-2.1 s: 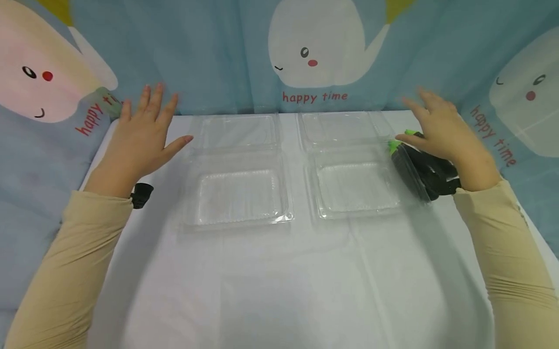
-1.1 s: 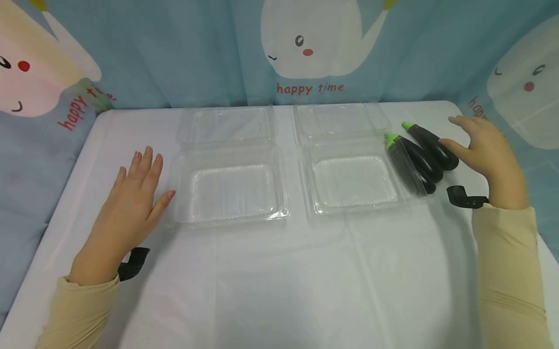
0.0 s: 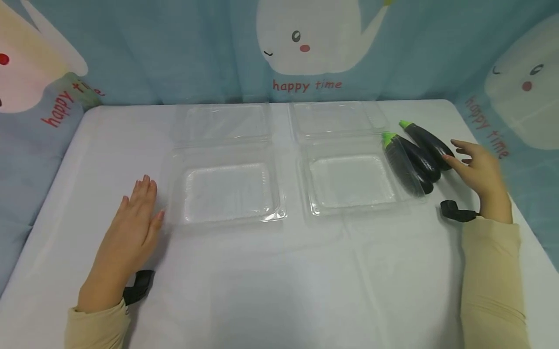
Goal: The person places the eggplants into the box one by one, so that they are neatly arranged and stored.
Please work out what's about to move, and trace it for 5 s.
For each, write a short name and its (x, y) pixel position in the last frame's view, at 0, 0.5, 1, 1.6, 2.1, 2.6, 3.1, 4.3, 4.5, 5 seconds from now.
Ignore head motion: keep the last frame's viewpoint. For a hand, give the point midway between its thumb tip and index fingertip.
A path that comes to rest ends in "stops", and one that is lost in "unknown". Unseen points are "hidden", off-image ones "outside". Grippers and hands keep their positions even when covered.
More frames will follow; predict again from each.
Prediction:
dark purple eggplant with green stem: (429, 143) (429, 143) (428, 141) (429, 143) (432, 140) (441, 136) (443, 128) (405, 123) (404, 122) (366, 130)
right hand: (447, 145) (447, 146) (446, 150) (448, 153) (451, 152) (461, 148) (463, 139) (428, 133) (428, 133) (392, 142)

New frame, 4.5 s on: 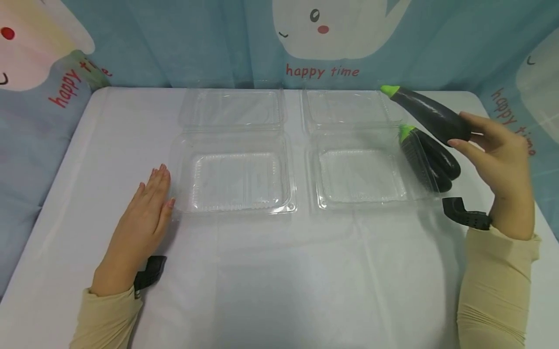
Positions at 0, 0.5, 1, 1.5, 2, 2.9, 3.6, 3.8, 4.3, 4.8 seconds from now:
dark purple eggplant with green stem: (431, 114) (390, 121) (345, 136) (307, 152) (283, 164) (245, 185) (233, 195) stops
right hand: (455, 127) (415, 135) (370, 148) (333, 160) (308, 171) (265, 188) (249, 195) stops

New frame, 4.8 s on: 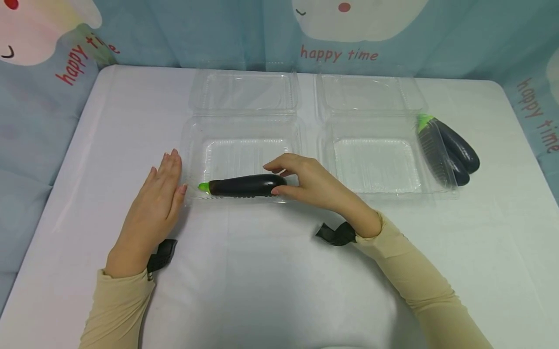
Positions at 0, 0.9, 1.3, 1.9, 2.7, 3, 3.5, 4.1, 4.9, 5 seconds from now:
right hand: (263, 182) (286, 172) (314, 165) (364, 151) (417, 130) (431, 126) (453, 121) (478, 123) (482, 134) (480, 135)

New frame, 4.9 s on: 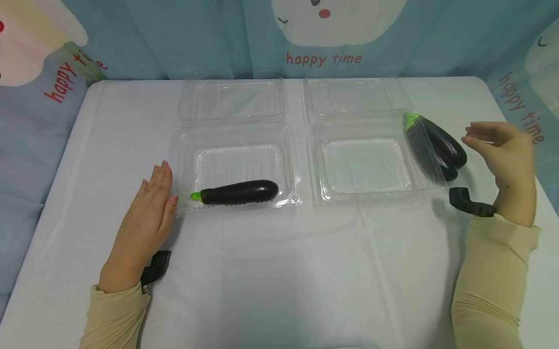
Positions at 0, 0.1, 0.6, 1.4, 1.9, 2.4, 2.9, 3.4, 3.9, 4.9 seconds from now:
dark purple eggplant with green stem: (442, 141) (442, 141) (442, 141) (441, 140) (441, 140) (443, 137) (448, 133) (453, 130) (456, 128) (457, 118)
right hand: (466, 129) (464, 131) (454, 137) (451, 142) (449, 142) (454, 140) (461, 139) (466, 138) (468, 134) (470, 123)

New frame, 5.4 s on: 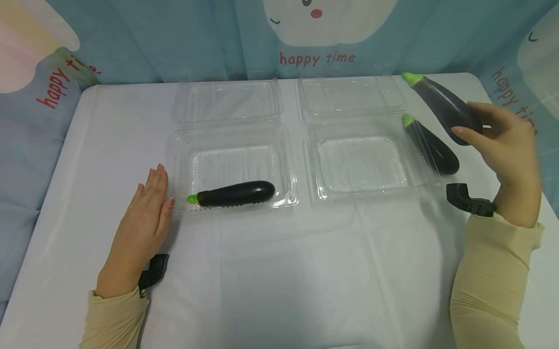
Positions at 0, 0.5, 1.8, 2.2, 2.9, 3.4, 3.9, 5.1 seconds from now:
dark purple eggplant with green stem: (445, 107) (435, 105) (372, 112) (343, 117) (315, 125) (284, 138) (258, 148) (234, 168)
right hand: (460, 115) (451, 113) (387, 120) (359, 124) (331, 133) (300, 144) (275, 153) (245, 167)

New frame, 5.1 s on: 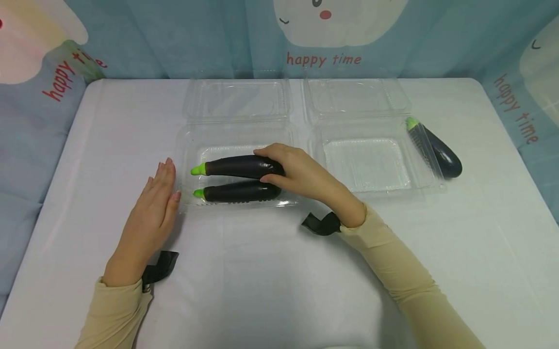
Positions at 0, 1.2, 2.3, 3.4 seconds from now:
left hand: (169, 178) (170, 179) (168, 179) (139, 170)
right hand: (252, 167) (253, 167) (260, 157) (322, 127)

